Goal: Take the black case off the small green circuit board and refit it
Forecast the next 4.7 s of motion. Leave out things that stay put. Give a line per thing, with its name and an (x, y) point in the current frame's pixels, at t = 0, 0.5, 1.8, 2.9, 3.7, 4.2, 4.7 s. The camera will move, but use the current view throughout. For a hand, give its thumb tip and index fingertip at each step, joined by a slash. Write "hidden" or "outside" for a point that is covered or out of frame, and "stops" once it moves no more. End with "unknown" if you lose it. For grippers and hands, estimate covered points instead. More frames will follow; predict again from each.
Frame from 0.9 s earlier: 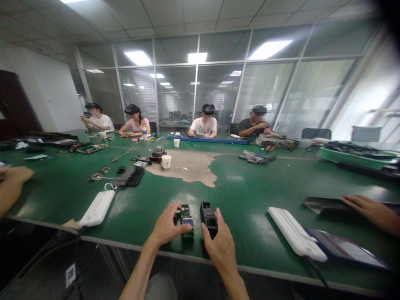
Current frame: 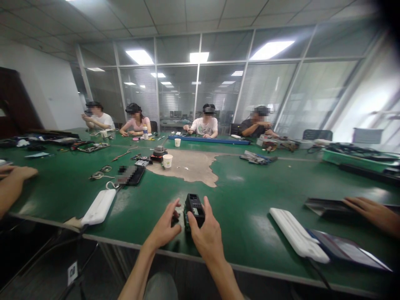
black plastic case: (194, 211) (188, 210) (204, 208) (213, 216) (210, 211) (192, 208) (189, 214)
left hand: (180, 226)/(181, 200) (175, 212)/(180, 204) (177, 210)/(179, 215) stops
right hand: (193, 213)/(207, 197) (186, 215)/(198, 198) (199, 214)/(213, 200) (208, 222)/(224, 208) (207, 216)/(220, 202) (188, 214)/(201, 198) (185, 221)/(199, 203)

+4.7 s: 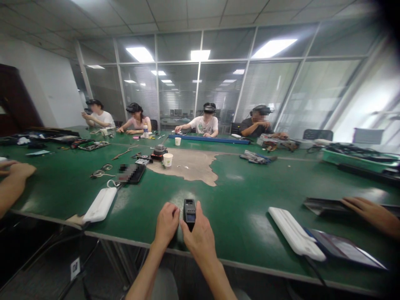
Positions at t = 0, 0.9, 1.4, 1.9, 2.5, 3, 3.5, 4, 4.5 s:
black plastic case: (189, 212) (197, 203) (221, 215) (222, 216) (197, 209) (192, 205) (190, 205) (190, 211) (189, 210)
right hand: (186, 219)/(199, 201) (194, 208)/(208, 193) (217, 220)/(232, 208) (216, 222)/(232, 210) (195, 213)/(208, 198) (190, 209)/(202, 194) (187, 209)/(197, 194) (187, 215)/(201, 200) (187, 216)/(198, 203)

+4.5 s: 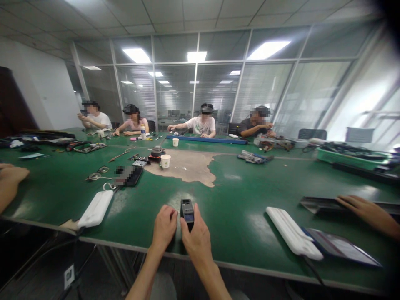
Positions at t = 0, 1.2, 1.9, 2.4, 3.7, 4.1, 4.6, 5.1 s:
black plastic case: (187, 212) (227, 220) (203, 207) (188, 208) (207, 204) (230, 217) stops
right hand: (184, 219)/(195, 205) (225, 224)/(240, 212) (202, 211)/(214, 198) (186, 213)/(198, 198) (205, 208)/(219, 195) (227, 218)/(243, 208) (224, 222)/(244, 211) (225, 223)/(240, 211)

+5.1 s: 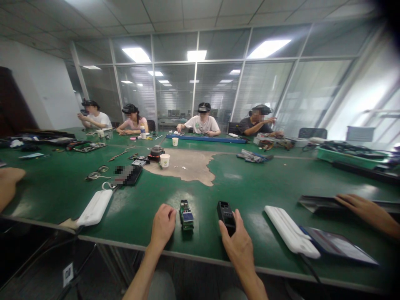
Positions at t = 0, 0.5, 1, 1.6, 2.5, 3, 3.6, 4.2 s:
black plastic case: (226, 217) (198, 206) (186, 207) (186, 212) (187, 209) (218, 210) (216, 216) (195, 204)
right hand: (223, 222)/(238, 210) (195, 210)/(210, 196) (184, 213)/(196, 196) (180, 218)/(197, 200) (184, 214)/(197, 198) (214, 212)/(231, 201) (211, 219)/(227, 207) (193, 206)/(206, 193)

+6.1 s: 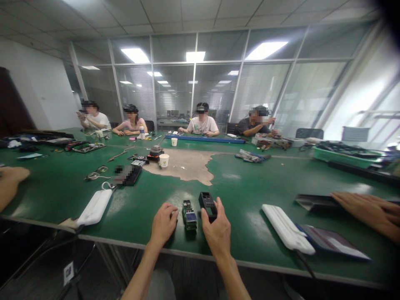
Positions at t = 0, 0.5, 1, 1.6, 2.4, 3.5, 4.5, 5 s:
black plastic case: (208, 207) (210, 212) (207, 207) (187, 208) (188, 212) (211, 212) (211, 211) (190, 207)
right hand: (205, 209)/(219, 197) (205, 216)/(220, 204) (205, 210)/(216, 199) (185, 212)/(195, 197) (184, 217)/(198, 201) (209, 213)/(220, 203) (208, 211)/(221, 199) (188, 209)/(200, 195)

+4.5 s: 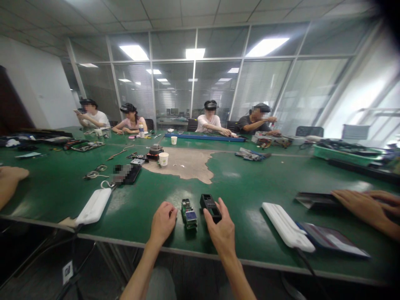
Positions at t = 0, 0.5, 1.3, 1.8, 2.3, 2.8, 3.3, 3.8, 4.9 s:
black plastic case: (211, 209) (190, 206) (188, 211) (188, 208) (187, 209) (204, 199) (208, 208) (209, 209) (190, 204)
right hand: (207, 209)/(221, 197) (188, 208)/(200, 193) (184, 215)/(198, 200) (185, 211)/(195, 199) (185, 211)/(196, 198) (202, 201)/(214, 189) (204, 209)/(216, 198) (205, 211)/(220, 199) (187, 206)/(199, 192)

